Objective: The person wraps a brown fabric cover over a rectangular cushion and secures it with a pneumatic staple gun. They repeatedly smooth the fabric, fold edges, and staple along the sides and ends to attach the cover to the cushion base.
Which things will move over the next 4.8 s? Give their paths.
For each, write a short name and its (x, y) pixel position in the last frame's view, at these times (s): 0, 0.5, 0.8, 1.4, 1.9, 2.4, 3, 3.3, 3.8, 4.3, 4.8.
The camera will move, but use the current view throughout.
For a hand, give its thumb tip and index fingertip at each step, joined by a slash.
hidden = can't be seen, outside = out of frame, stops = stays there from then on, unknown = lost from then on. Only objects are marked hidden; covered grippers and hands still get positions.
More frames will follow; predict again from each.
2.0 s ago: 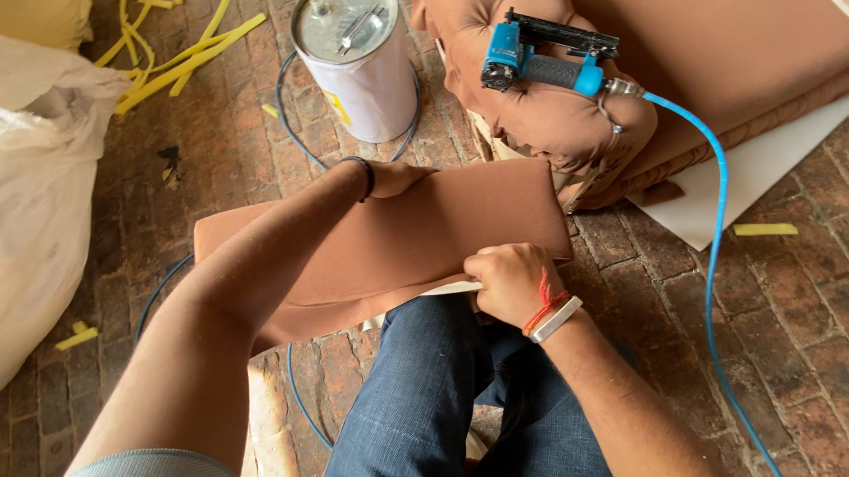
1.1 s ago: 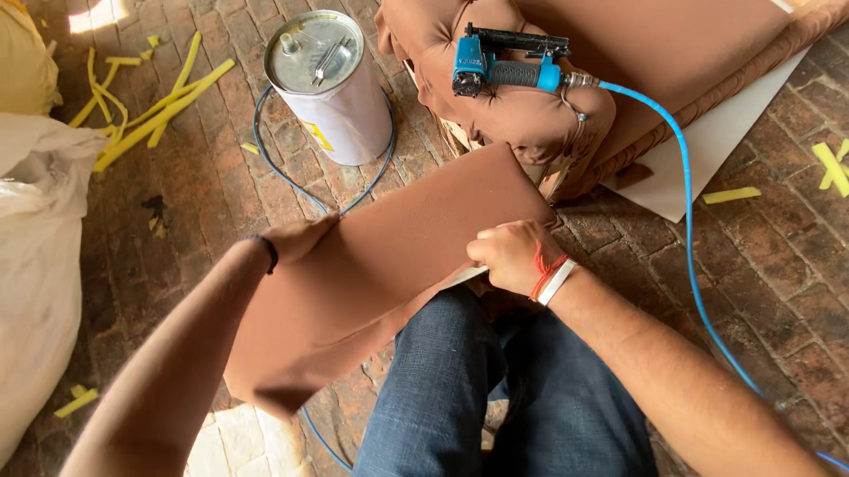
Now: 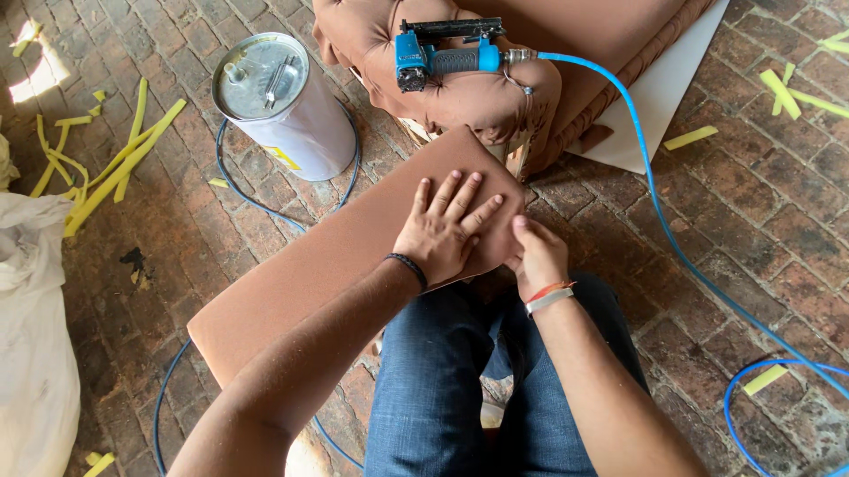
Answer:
brown fabric-covered rectangular cushion: (352, 252) (344, 251) (333, 247) (328, 239) (331, 247) (329, 243) (332, 238) (329, 225) (327, 212) (331, 215) (345, 208)
blue pneumatic staple gun: (447, 54) (447, 54) (447, 54) (434, 47) (527, 215) (521, 217) (504, 227) (499, 221) (466, 239) (445, 251) (445, 250)
left hand: (477, 239)/(499, 194) (490, 209)/(481, 146) (474, 187)/(485, 129) (459, 179)/(484, 131) (462, 188)/(481, 133) (466, 184)/(484, 130) (452, 186)/(477, 129) (408, 204)/(403, 158) (410, 234)/(418, 167) (409, 263)/(382, 206) (392, 236)/(400, 244)
right hand: (523, 217)/(510, 217) (495, 184)/(489, 192) (480, 171)/(478, 182) (426, 89)/(425, 25) (516, 222)/(519, 204) (506, 226)/(508, 211) (492, 238)/(499, 229) (486, 237)/(496, 236) (454, 257)/(466, 247) (438, 266)/(444, 261) (437, 265)/(448, 262)

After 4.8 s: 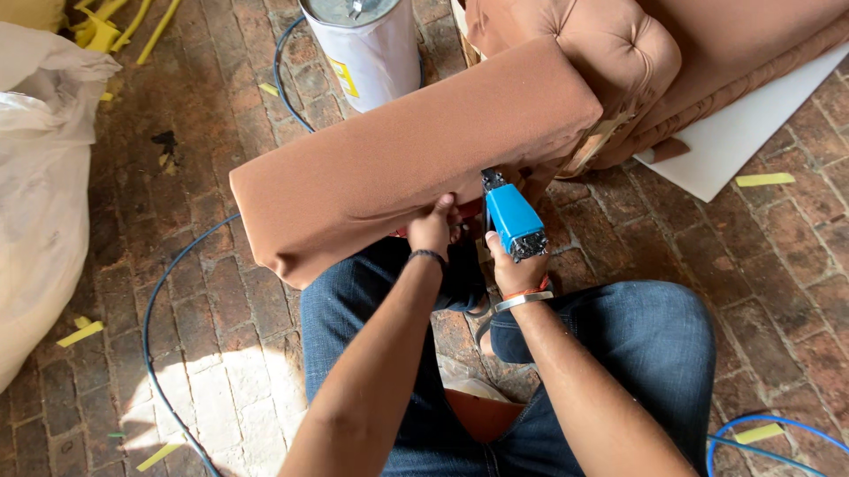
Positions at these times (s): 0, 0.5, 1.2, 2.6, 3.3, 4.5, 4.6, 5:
brown fabric-covered rectangular cushion: (414, 148) (417, 149) (411, 153) (423, 141) (421, 138) (444, 154) (439, 148) (442, 144)
blue pneumatic staple gun: (511, 219) (484, 230) outside outside stops
left hand: (453, 191)/(456, 202) (454, 188)/(455, 202) (432, 159)/(405, 127) (317, 256)/(317, 214) (340, 206)/(345, 219) (356, 155)/(366, 114) (333, 173)/(341, 130) (330, 222)/(320, 173)
right hand: (490, 233)/(501, 233) (471, 243)/(480, 247) (557, 21)/outside (362, 128)/(359, 97) (352, 207)/(349, 208) (338, 251)/(348, 252) (342, 249)/(355, 251) (362, 243)/(365, 245)

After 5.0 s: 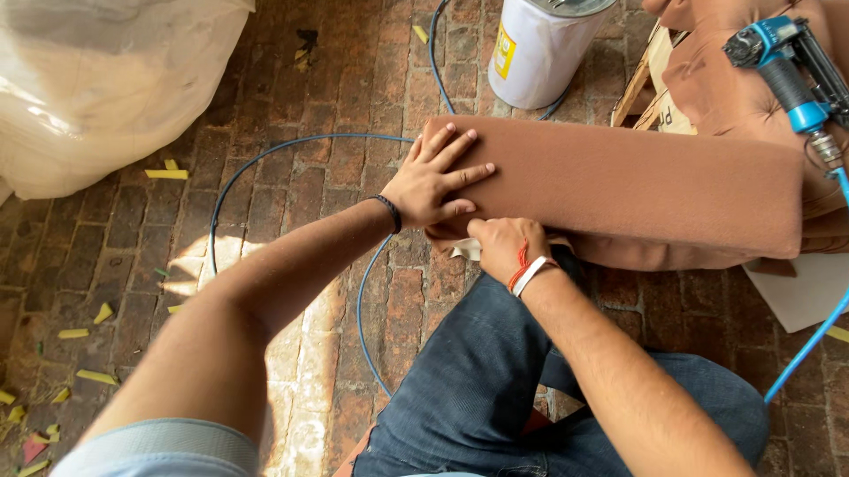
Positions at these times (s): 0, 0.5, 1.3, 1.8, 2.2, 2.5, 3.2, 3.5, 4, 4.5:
brown fabric-covered rectangular cushion: (613, 188) (611, 177) (561, 191) (605, 182) (619, 164) (624, 158) (625, 169) (631, 170) (624, 180) (618, 176)
blue pneumatic staple gun: (789, 73) (789, 73) (806, 68) (753, 57) (502, 262) (477, 246) (462, 248) (469, 254) (619, 243) (628, 246)
left hand: (470, 206)/(486, 160) (457, 220)/(450, 218) (439, 220)/(440, 235) (439, 219)/(439, 219) (454, 200)/(449, 211) (461, 193)/(452, 201) (458, 204)/(454, 202) (456, 202)/(451, 205) (482, 248)/(477, 230) (510, 239)/(525, 224)
right hand: (483, 236)/(483, 238) (483, 230)/(487, 230) (740, 119)/(800, 81) (738, 97)/(774, 55) (508, 283)/(510, 237) (481, 273)/(483, 230) (475, 276)/(470, 233) (481, 278)/(479, 240) (608, 263)/(632, 229) (612, 261)/(629, 245)

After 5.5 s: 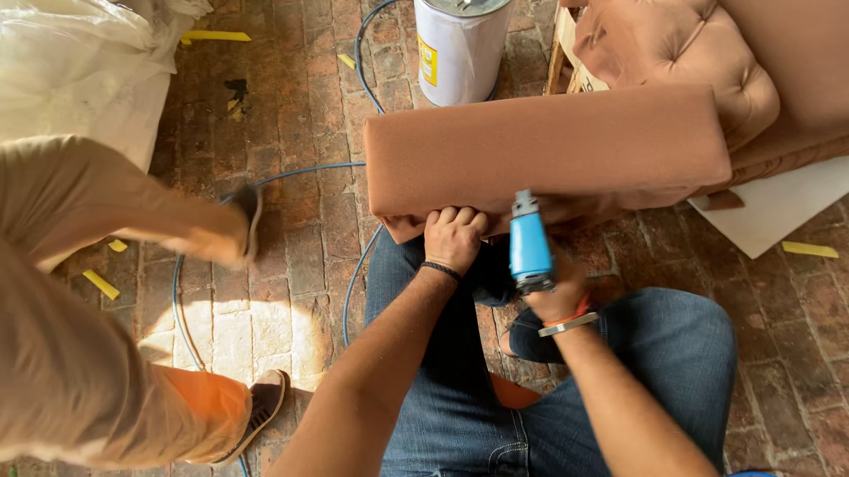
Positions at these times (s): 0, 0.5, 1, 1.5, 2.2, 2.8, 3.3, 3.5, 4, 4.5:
brown fabric-covered rectangular cushion: (547, 152) (546, 162) (547, 159) (549, 161) (553, 157) (553, 159) (555, 161) (552, 164) stops
blue pneumatic staple gun: (531, 246) (505, 254) (482, 253) (481, 256) (459, 258) (467, 261) (456, 257) (482, 257) (530, 249) (650, 248)
left hand: (477, 225)/(481, 224) (470, 223)/(474, 221) (462, 223)/(463, 220) (451, 211)/(450, 222) (454, 207)/(450, 206) (447, 213)/(455, 211) (446, 211)/(445, 212) (437, 207)/(440, 219) (471, 250)/(471, 254) (548, 280)/(544, 236)
right hand: (525, 253)/(531, 237) (501, 266)/(508, 247) (479, 266)/(491, 241) (476, 266)/(487, 235) (449, 268)/(464, 236) (477, 281)/(476, 242) (468, 277)/(463, 240) (492, 278)/(490, 239) (530, 275)/(538, 236) (610, 255)/(615, 236)

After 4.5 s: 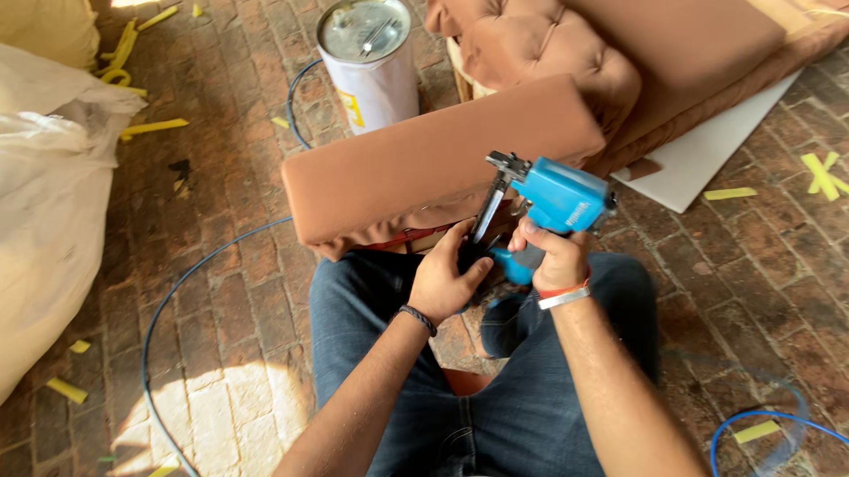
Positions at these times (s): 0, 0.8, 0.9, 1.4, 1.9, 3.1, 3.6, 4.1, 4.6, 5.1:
blue pneumatic staple gun: (547, 209) (561, 227) (560, 225) (582, 219) (551, 13) (534, 19) stops
left hand: (482, 266)/(470, 227) (521, 247)/(515, 211) (515, 237)/(511, 230) (360, 173)/(332, 147) (425, 144)/(397, 147) (545, 144)/(540, 107) (326, 149)/(321, 174) (521, 161)/(513, 115) (366, 178)/(340, 144) (352, 179)/(324, 147)
right hand: (526, 228)/(528, 212) (563, 228)/(541, 222) (564, 227)/(543, 222) (596, 218)/(577, 208) (555, 51)/(563, 7) (536, 116)/(553, 79) (535, 114)/(553, 86) (540, 108)/(572, 77) (548, 97)/(576, 69) (544, 119)/(580, 82)

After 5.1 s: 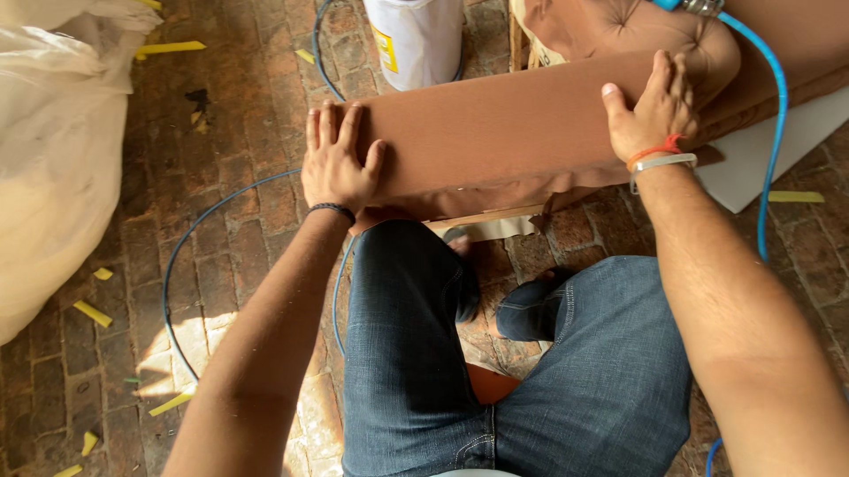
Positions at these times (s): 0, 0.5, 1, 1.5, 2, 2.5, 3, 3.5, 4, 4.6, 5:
brown fabric-covered rectangular cushion: (497, 139) (504, 129) (500, 134) (410, 147) (305, 134) (239, 163) (356, 108) (376, 132) (349, 157) (500, 157) (530, 165)
left hand: (382, 143)/(353, 103) (375, 128)/(351, 90) (377, 132)/(352, 93) (305, 162)/(255, 141) (140, 140)/(85, 77) (70, 304)/(66, 264) (285, 238)/(268, 236) (200, 167)/(214, 146) (164, 193)/(189, 172) (321, 108)/(333, 93) (433, 142)/(402, 98)
right hand: (609, 92)/(661, 50) (611, 87)/(669, 48) (616, 87)/(678, 51) (549, 63)/(555, 94) (431, 137)/(415, 166) (298, 84)/(302, 81) (296, 156)/(305, 154) (317, 275)/(311, 248) (441, 104)/(428, 118) (588, 166)/(569, 160) (609, 179)/(578, 182)

